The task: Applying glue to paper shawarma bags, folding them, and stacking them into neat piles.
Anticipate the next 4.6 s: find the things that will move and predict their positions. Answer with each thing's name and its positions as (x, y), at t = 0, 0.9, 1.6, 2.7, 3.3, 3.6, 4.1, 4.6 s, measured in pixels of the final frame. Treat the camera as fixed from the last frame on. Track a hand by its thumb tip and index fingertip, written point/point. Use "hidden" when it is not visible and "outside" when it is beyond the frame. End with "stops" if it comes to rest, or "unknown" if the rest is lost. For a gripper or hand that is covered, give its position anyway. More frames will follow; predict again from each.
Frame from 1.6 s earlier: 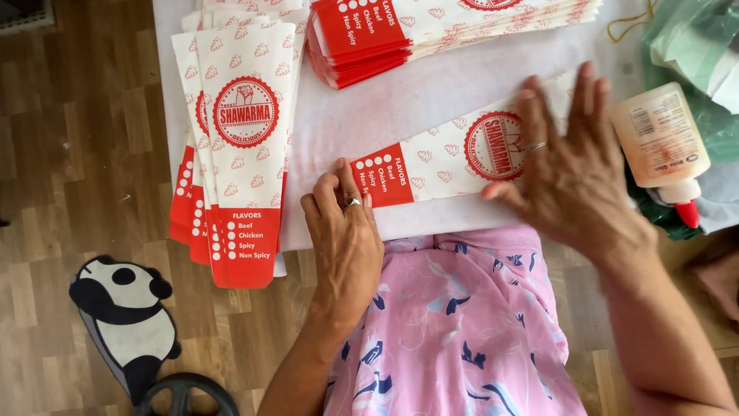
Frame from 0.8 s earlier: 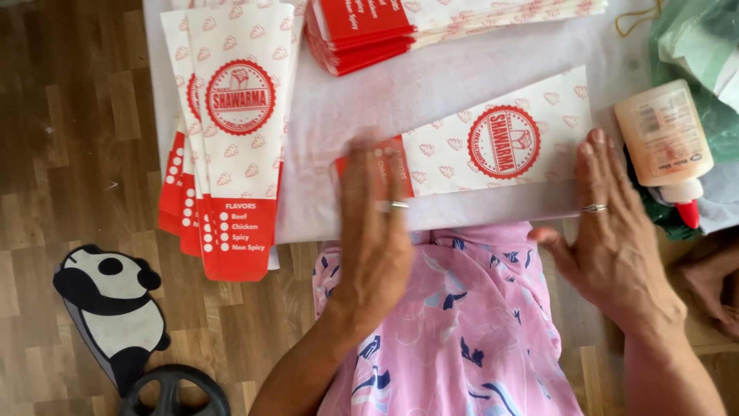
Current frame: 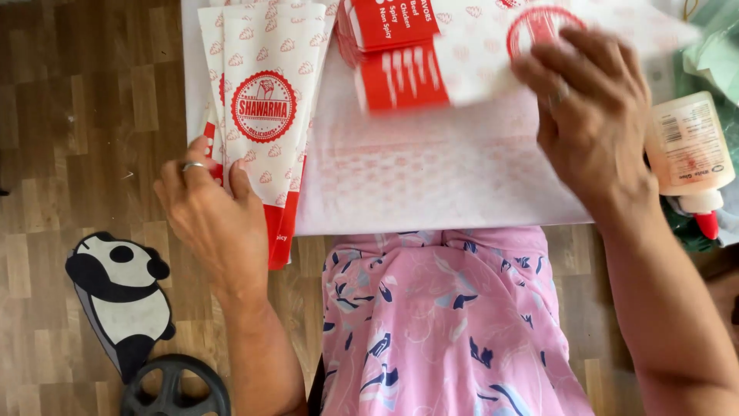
white glue bottle with red nozzle: (689, 156) (723, 163) (664, 176) (476, 205) (728, 192) (706, 185) (668, 143) (682, 144)
red and white paper shawarma bag: (508, 52) (506, 149) (509, 144) (507, 161) (508, 159) (508, 159) (475, 168) (478, 166)
left hand: (236, 175)/(215, 144) (444, 197)/(448, 180) (433, 170)/(429, 165) (428, 167)/(424, 166) (428, 168)/(419, 175) (430, 173)/(422, 173) (406, 209)/(410, 199) (397, 211)/(403, 206)
right hand: (535, 72)/(518, 58) (697, 181)/(717, 161) (636, 189)/(703, 181) (454, 232)/(497, 202) outside (722, 192)/(733, 190) (662, 170)/(654, 161) (568, 205)/(566, 198)

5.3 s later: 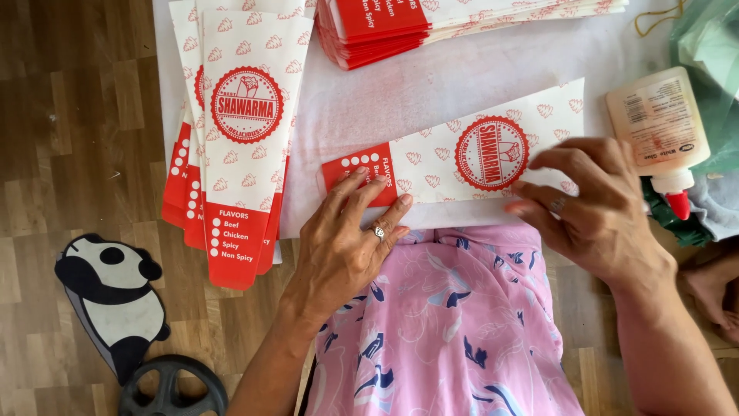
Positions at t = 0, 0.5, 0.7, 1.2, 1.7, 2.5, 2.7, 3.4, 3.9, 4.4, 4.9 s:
white glue bottle with red nozzle: (659, 132) (659, 132) (659, 132) (659, 132) (659, 132) (659, 132) (659, 132) (660, 117) (674, 100) (674, 100) (667, 116)
red and white paper shawarma bag: (461, 159) (461, 159) (457, 161) (450, 157) (459, 161) (472, 171) (227, 140) (247, 135) stops
red and white paper shawarma bag: (473, 6) (473, 6) (473, 6) (473, 6) (473, 6) outside (523, 15) (494, 130) (482, 135) (488, 129) (490, 130)
left hand: (403, 226)/(409, 200) (406, 206)/(386, 209) (444, 173)/(451, 126) (352, 196)/(330, 157) (356, 199)/(335, 161) (399, 221)/(409, 178) (190, 174)/(138, 129) (415, 190)/(424, 161) (417, 189)/(414, 175) (406, 186)/(418, 173) (413, 183)/(417, 170)
right hand: (506, 205)/(516, 187) (495, 203)/(512, 101) (494, 203)/(509, 104) (459, 208)/(518, 84) (482, 217)/(554, 100) (497, 30)/outside (548, 40)/(526, 15) (653, 152)/(720, 110) (634, 146)/(628, 155) (579, 182)/(574, 165) (654, 144)/(720, 107)

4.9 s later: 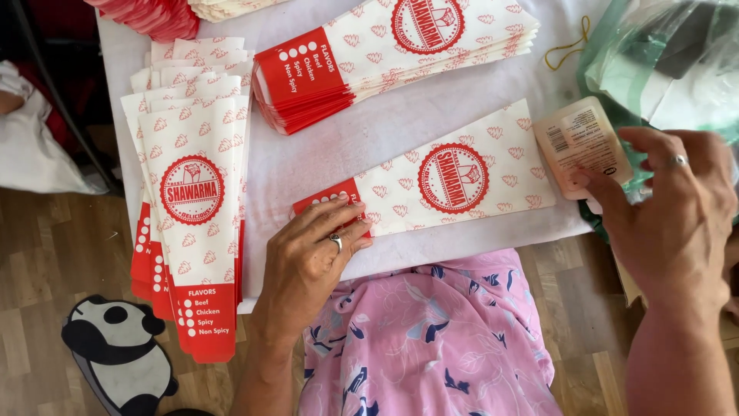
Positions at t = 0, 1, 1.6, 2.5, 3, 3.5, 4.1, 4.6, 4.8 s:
white glue bottle with red nozzle: (584, 153) (625, 190) (572, 210) (605, 160) (617, 162) stops
left hand: (365, 238)/(366, 226) (345, 205)/(341, 200) (339, 197)/(340, 197) (359, 231)/(356, 221) (368, 242)/(364, 243) (363, 236)/(364, 228) (370, 252)/(360, 232) (364, 244)/(354, 229) (381, 221)/(363, 230)
right hand: (584, 173)/(632, 137) (625, 203)/(682, 183) (573, 220)/(618, 212) (638, 175)/(649, 163) (535, 214)/(530, 205) (523, 212)/(521, 207) (524, 225)/(495, 208) (449, 215)/(448, 130) (449, 218)/(455, 130)

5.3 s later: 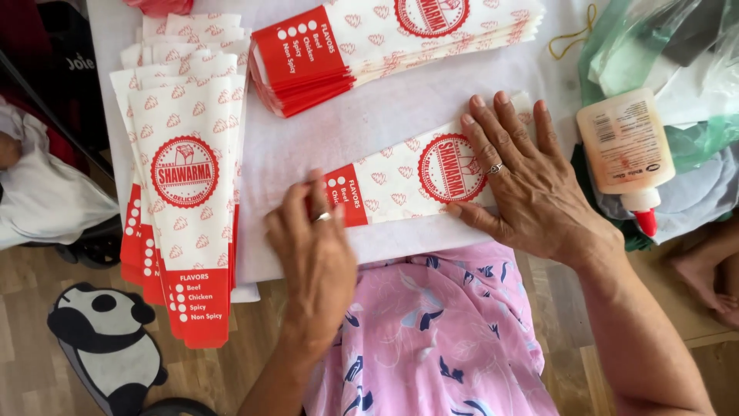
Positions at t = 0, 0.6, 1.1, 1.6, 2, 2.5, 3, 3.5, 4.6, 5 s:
white glue bottle with red nozzle: (626, 153) (626, 153) (626, 153) (626, 153) (626, 153) (621, 144) (677, 168) (539, 200) (387, 220) (582, 165)
red and white paper shawarma bag: (423, 176) (417, 180) (419, 183) (419, 186) (315, 155) (181, 170) (180, 179) stops
left hand: (342, 207)/(323, 175) (321, 220)/(293, 183) (313, 225)/(299, 175) (426, 255)/(415, 211) (249, 208)/(246, 206) (231, 202)/(230, 170) (352, 226)/(361, 207) (339, 195)/(330, 196) (327, 185)/(334, 193) (344, 219)/(350, 212)
right hand: (456, 208)/(470, 114) (455, 240)/(450, 179) (465, 280)/(477, 209) (520, 244)/(539, 188) (577, 248)/(556, 178) (618, 176)/(628, 144) (677, 193)/(680, 141) (530, 223)/(573, 198) (376, 239)/(402, 215) (597, 177)/(620, 166)

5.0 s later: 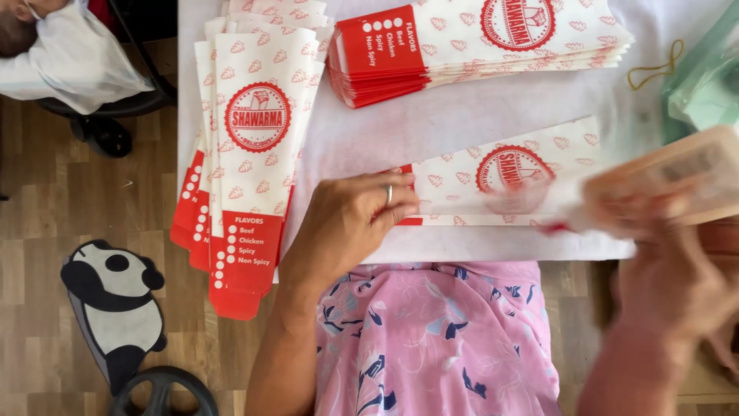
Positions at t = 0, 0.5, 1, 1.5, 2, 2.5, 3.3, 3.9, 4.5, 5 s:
white glue bottle with red nozzle: (652, 187) (675, 179) (675, 179) (675, 179) (675, 179) (675, 179) (675, 179) (675, 179) (650, 198) (711, 225)
red and white paper shawarma bag: (480, 185) (486, 182) (484, 177) (484, 176) (482, 175) (484, 177) (484, 187) (254, 142) (266, 149) (266, 149)
red and white paper shawarma bag: (482, 27) (482, 27) (482, 27) (482, 27) (482, 27) (482, 27) (482, 27) (502, 154) (488, 173) (485, 171)
left hand: (404, 210)/(412, 203) (412, 219)/(414, 216) (414, 214)/(414, 208) (414, 243)/(427, 215) (410, 240)/(409, 217) (385, 200)/(380, 169) (447, 241)/(436, 180) (230, 184)/(202, 157) (421, 228)/(425, 201) (404, 217)/(416, 200)
right hand: (665, 202)/(692, 193) (571, 225)/(571, 216) (567, 218)/(567, 209) (516, 225)/(533, 211) (487, 218)/(515, 130) (491, 222)/(514, 133) (576, 136)/(590, 91) (546, 201)/(511, 168) (635, 208)/(687, 182) outside

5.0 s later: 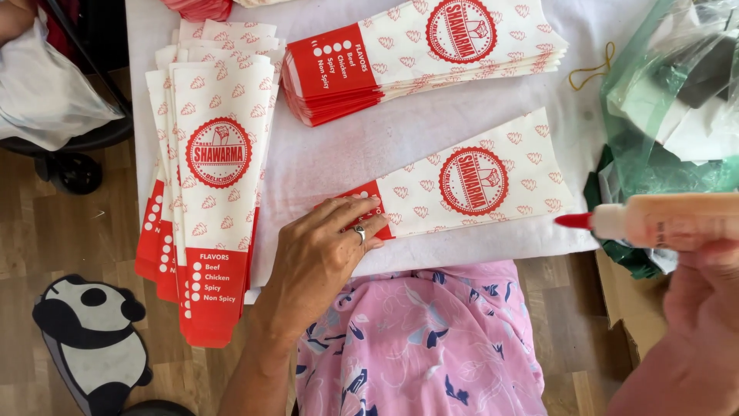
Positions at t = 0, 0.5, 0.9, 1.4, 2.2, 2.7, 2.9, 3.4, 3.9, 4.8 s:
white glue bottle with red nozzle: (670, 222) (558, 222) (672, 207) (566, 222) (621, 189) (610, 184) stops
left hand: (375, 238)/(384, 221) (374, 215)/(371, 213) (367, 214)/(363, 209) (365, 206)/(362, 204) (377, 238)/(380, 233) (366, 252)/(377, 237) (367, 249)/(376, 235) (371, 248)/(373, 241) (377, 253)/(389, 236) (418, 203)/(407, 169)
right hand: (714, 243)/(719, 208) (554, 241)/(603, 215) (678, 218)/(698, 218) (569, 235)/(611, 209) (623, 181)/(657, 145) (543, 230)/(532, 216) (544, 228)/(533, 217) (541, 222)/(535, 211) (538, 231)/(513, 212) (468, 229)/(475, 142)

